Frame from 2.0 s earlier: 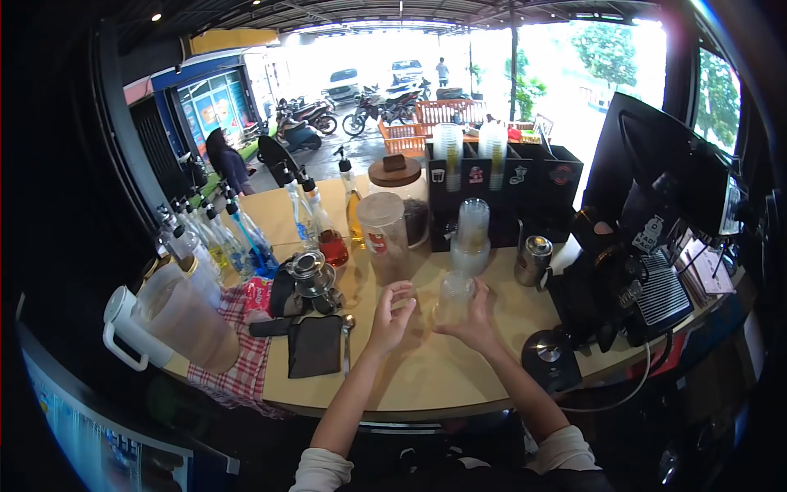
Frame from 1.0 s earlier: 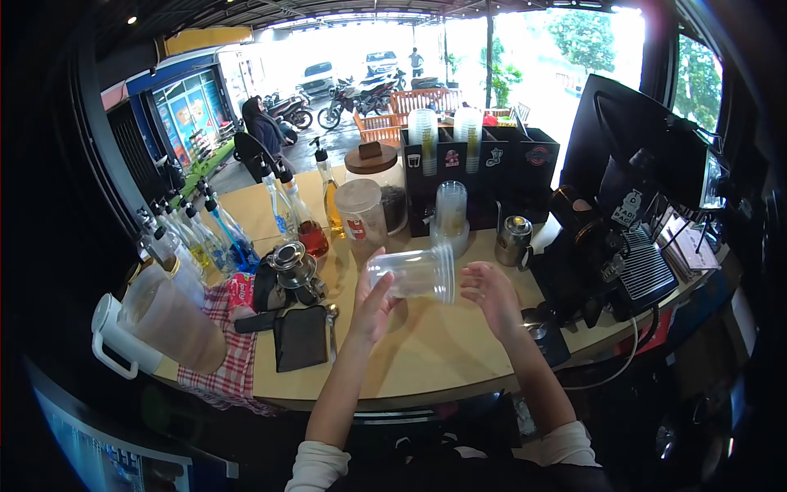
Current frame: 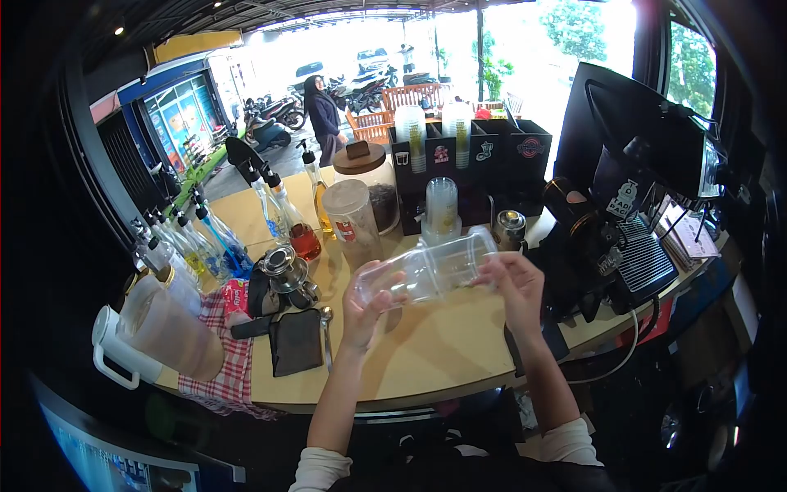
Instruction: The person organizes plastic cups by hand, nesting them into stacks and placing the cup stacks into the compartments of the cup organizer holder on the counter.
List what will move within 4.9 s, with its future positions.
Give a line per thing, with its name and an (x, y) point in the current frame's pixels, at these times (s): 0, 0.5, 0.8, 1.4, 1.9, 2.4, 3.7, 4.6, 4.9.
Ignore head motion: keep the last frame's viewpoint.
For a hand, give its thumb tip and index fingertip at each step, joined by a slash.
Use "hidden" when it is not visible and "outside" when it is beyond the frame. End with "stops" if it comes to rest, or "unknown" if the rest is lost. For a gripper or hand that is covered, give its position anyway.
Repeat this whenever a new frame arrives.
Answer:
left hand: (391, 296)/(379, 262) (404, 298)/(389, 266) (407, 301)/(391, 269) (384, 301)/(374, 271) (396, 296)/(386, 269) (391, 288)/(388, 265) (397, 291)/(392, 268) (391, 289)/(380, 255) (386, 275)/(383, 257)
right hand: (493, 263)/(486, 262) (475, 274)/(466, 259) (471, 286)/(465, 259) (519, 243)/(511, 241) (464, 278)/(459, 246) (484, 258)/(474, 224) (470, 267)/(468, 261) (477, 250)/(470, 241) (471, 260)/(465, 245)

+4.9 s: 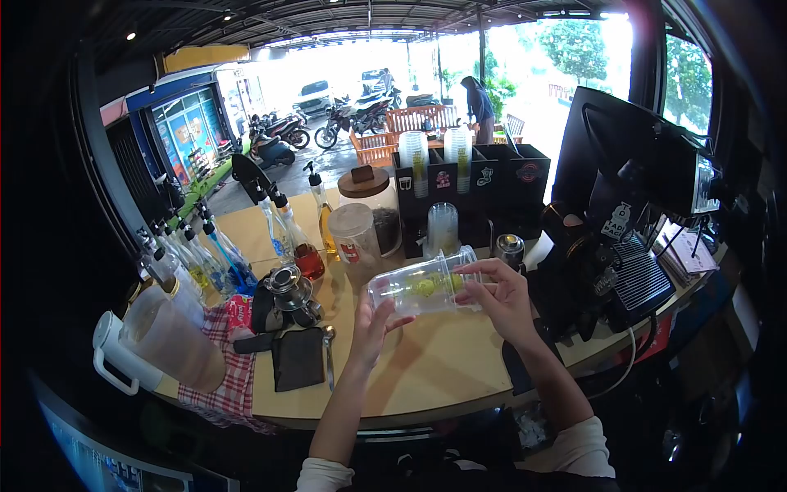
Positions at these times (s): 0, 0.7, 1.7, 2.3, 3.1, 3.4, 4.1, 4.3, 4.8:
short stack of clear plastic cups: (424, 284) (425, 288) (427, 288) (440, 251) (411, 132) (412, 136) (412, 146) stops
left hand: (389, 297)/(386, 279) (399, 303)/(396, 283) (412, 307)/(393, 273) (453, 282)/(410, 224) (432, 313)/(427, 292) stops
right hand: (469, 283)/(464, 269) (473, 285)/(461, 268) (467, 299)/(470, 274) (445, 290)/(453, 242) (402, 125)/(404, 103) (407, 130)/(406, 111) (405, 151)/(406, 125) (412, 136)/(433, 102) (425, 263)/(458, 227)

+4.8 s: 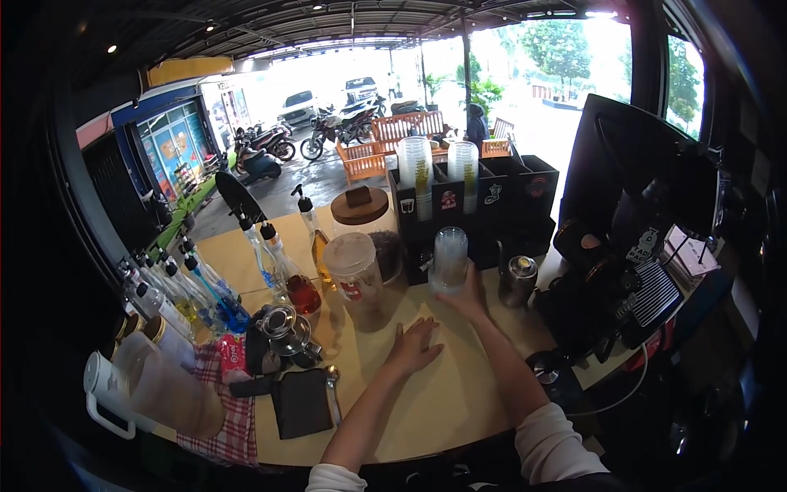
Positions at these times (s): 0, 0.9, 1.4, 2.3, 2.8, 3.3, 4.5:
tall stack of clear plastic cups: (449, 263) (451, 310) (467, 314) stops
short stack of clear plastic cups: hidden hidden (449, 286) (436, 349) (438, 352) (445, 355) (448, 356)
left hand: (438, 348)/(432, 323) (465, 349)/(440, 310) (433, 334)/(384, 276) (418, 386)/(391, 333) (422, 385)/(400, 336) (421, 395)/(398, 345) (425, 397)/(396, 350)
right hand: (434, 294)/(467, 252) (445, 342)/(463, 300) (476, 323)/(483, 259) (507, 358)/(490, 342) (501, 354)/(502, 352) (514, 349)/(509, 336) (525, 337)/(508, 331)

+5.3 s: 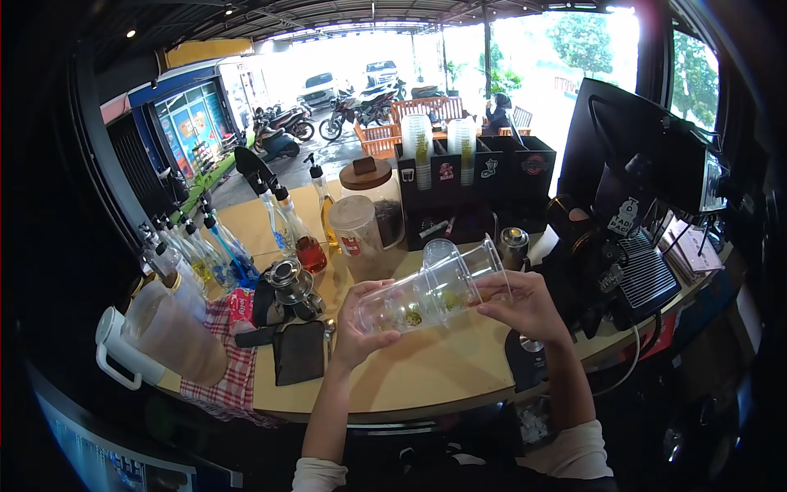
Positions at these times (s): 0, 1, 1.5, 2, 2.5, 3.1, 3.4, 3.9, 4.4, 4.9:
short stack of clear plastic cups: (427, 292) (416, 287) (418, 286) (419, 286) (421, 289) (422, 289) (420, 279) (420, 260) (462, 205) (462, 114)
left hand: (399, 335)/(381, 286) (396, 309)/(387, 277) (399, 309)/(389, 278) (412, 308)/(397, 273) (418, 310)/(403, 277) (409, 292)/(391, 269) (406, 279)/(392, 260) (420, 265)/(382, 228) (476, 241)/(436, 192) (465, 253)/(459, 236)
right hand: (481, 308)/(473, 282) (476, 292)/(467, 265) (473, 296)/(466, 267) (464, 294)/(457, 275) (464, 299)/(458, 285) (464, 301)/(460, 288) (461, 302)/(460, 288) (489, 270)/(514, 231) (459, 211)/(478, 168) (451, 107)/(459, 80)

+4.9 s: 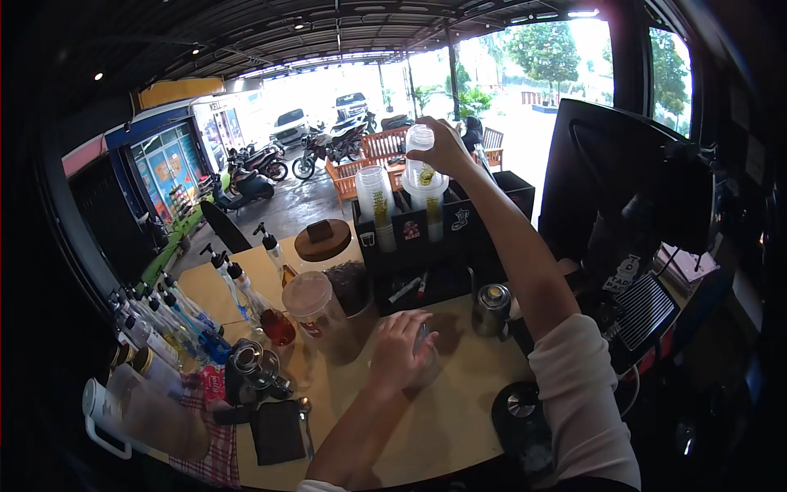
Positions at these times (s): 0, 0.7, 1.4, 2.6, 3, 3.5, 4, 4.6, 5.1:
tall stack of clear plastic cups: (418, 351) (418, 351) (418, 351) (423, 374) (425, 390) (417, 376) (410, 396) (395, 437) (395, 437)
short stack of clear plastic cups: (423, 161) (422, 184) stops
short stack of clear plastic cups: hidden hidden hidden hidden (491, 327) (468, 352) (369, 421) (338, 419) (348, 407)
left hand: (435, 336)/(428, 316) (433, 333)/(427, 314) (371, 338)/(365, 319) (414, 417)/(403, 374) (428, 421)/(408, 378) (432, 389)/(395, 362) (320, 447)/(312, 386) (339, 449)/(306, 401) (334, 435)/(309, 394)
right hand: (409, 157)/(416, 122) (412, 188)/(409, 158) (426, 308)/(420, 250) (419, 418)/(419, 374) (460, 380)/(469, 341) (450, 416)/(481, 335) (425, 425)/(382, 386) (393, 427)/(385, 414) (415, 407)/(421, 400)

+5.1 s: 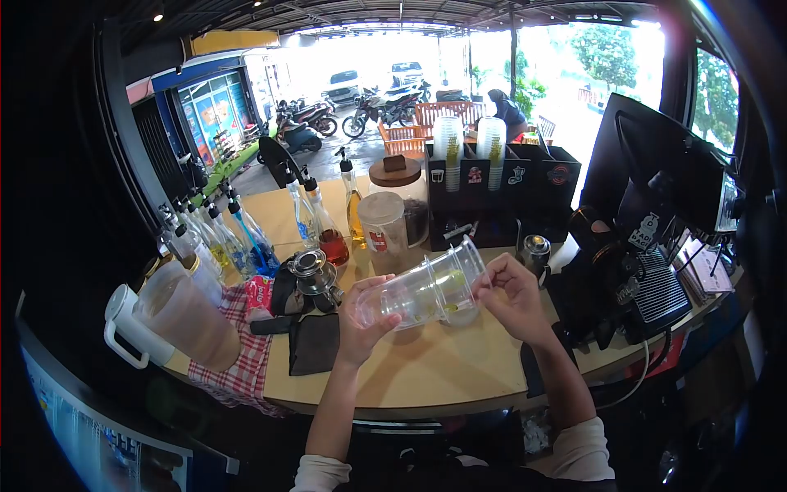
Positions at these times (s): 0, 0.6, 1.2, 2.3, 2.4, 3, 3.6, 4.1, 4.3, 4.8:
short stack of clear plastic cups: (422, 288) (438, 276) (438, 288) (438, 289) (439, 288) (448, 286) (449, 288) (449, 290) stops
left hand: (400, 318)/(384, 278) (405, 310)/(386, 273) (415, 317)/(397, 282) (426, 319)/(403, 281) (428, 320)/(404, 281) (442, 326)/(414, 279) (429, 318)/(404, 268) (433, 319)/(406, 274) (428, 320)/(405, 276) (425, 319)/(402, 276)
right hand: (481, 290)/(487, 284) (486, 271)/(493, 253) (498, 268)/(485, 266) (496, 279)/(478, 262) (496, 280)/(478, 264) (495, 286)/(482, 271) (498, 288)/(481, 273) (498, 293)/(480, 277) (494, 294)/(478, 278) (489, 301)/(473, 282)

